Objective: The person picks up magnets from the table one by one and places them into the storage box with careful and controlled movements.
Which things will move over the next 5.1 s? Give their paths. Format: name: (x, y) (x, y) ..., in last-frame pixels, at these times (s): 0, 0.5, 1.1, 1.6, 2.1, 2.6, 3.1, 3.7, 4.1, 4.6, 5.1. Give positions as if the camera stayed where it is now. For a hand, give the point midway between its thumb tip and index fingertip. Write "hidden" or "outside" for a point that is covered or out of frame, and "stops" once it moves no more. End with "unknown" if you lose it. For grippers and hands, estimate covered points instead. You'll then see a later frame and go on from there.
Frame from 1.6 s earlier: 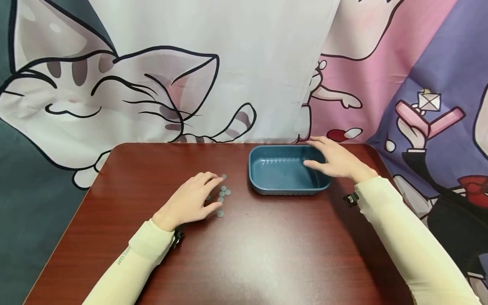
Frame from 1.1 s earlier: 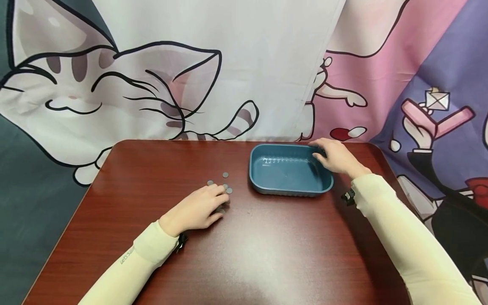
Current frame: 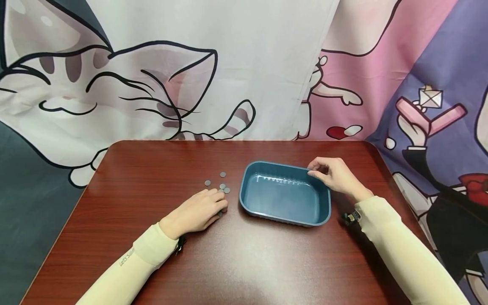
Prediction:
teal plastic storage box: (284, 194) (281, 208) (280, 208) (281, 209) (279, 210) (279, 211) (279, 211) (278, 210) (279, 209) (283, 204) (284, 204)
left hand: (219, 214) (218, 214) (217, 211) (218, 199) (255, 193) (286, 198) (297, 204) (298, 205) (303, 203) (305, 199) (299, 206)
right hand: (309, 173) (302, 182) (309, 187) (309, 192) (306, 192) (307, 191) (309, 189) (309, 192) (311, 193) (315, 189) (314, 189)

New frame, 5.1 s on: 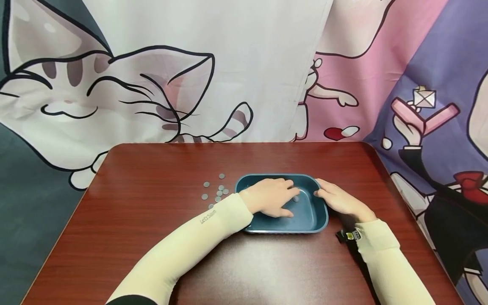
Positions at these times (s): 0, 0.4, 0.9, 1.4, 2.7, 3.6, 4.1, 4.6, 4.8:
left hand: (297, 206) (291, 201) (245, 190) (214, 195) (204, 198) (219, 188) (250, 189) (278, 187) (285, 191)

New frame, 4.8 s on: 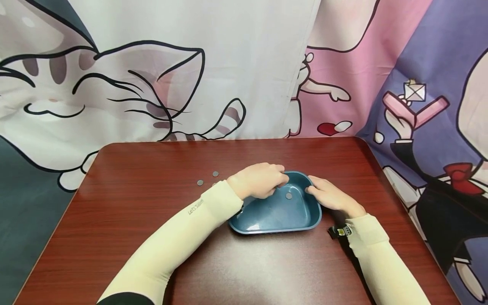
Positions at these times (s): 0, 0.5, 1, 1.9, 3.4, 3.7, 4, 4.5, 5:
left hand: (278, 187) (288, 194) (288, 196) (290, 196) (277, 188) (255, 179) (227, 177) (208, 182) (200, 184)

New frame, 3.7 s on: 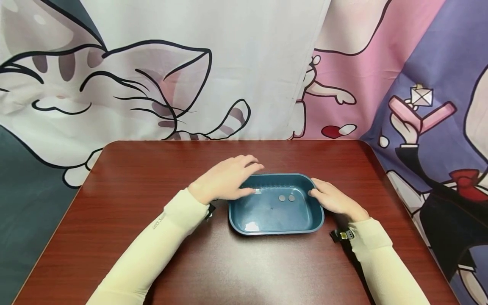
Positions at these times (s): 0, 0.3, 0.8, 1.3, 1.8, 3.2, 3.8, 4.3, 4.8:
left hand: (259, 180) (231, 177) (212, 181) (203, 183) (201, 183) (258, 184) (280, 189) (281, 197) (279, 199)

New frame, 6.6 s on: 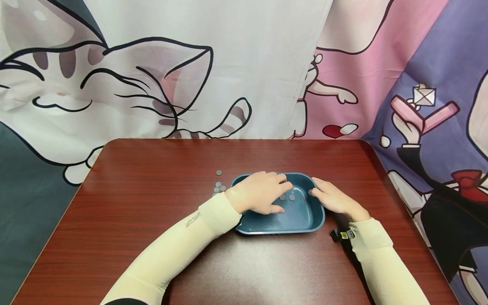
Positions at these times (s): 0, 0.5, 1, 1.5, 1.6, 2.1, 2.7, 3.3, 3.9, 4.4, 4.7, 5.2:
left hand: (286, 201) (265, 178) (232, 167) (223, 174) (222, 174) (218, 172) (228, 167) (273, 177) (296, 198) (297, 206) (296, 208) (296, 211)

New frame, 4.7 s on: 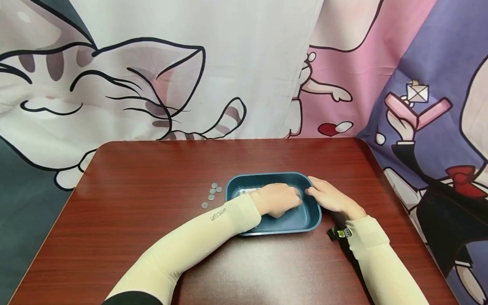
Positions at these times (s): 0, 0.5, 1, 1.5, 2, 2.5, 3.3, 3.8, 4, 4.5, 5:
left hand: (293, 208) (292, 210) (292, 209) (292, 208) (280, 198) (244, 190) (208, 204) (205, 208) (206, 207) (208, 198) (232, 190)

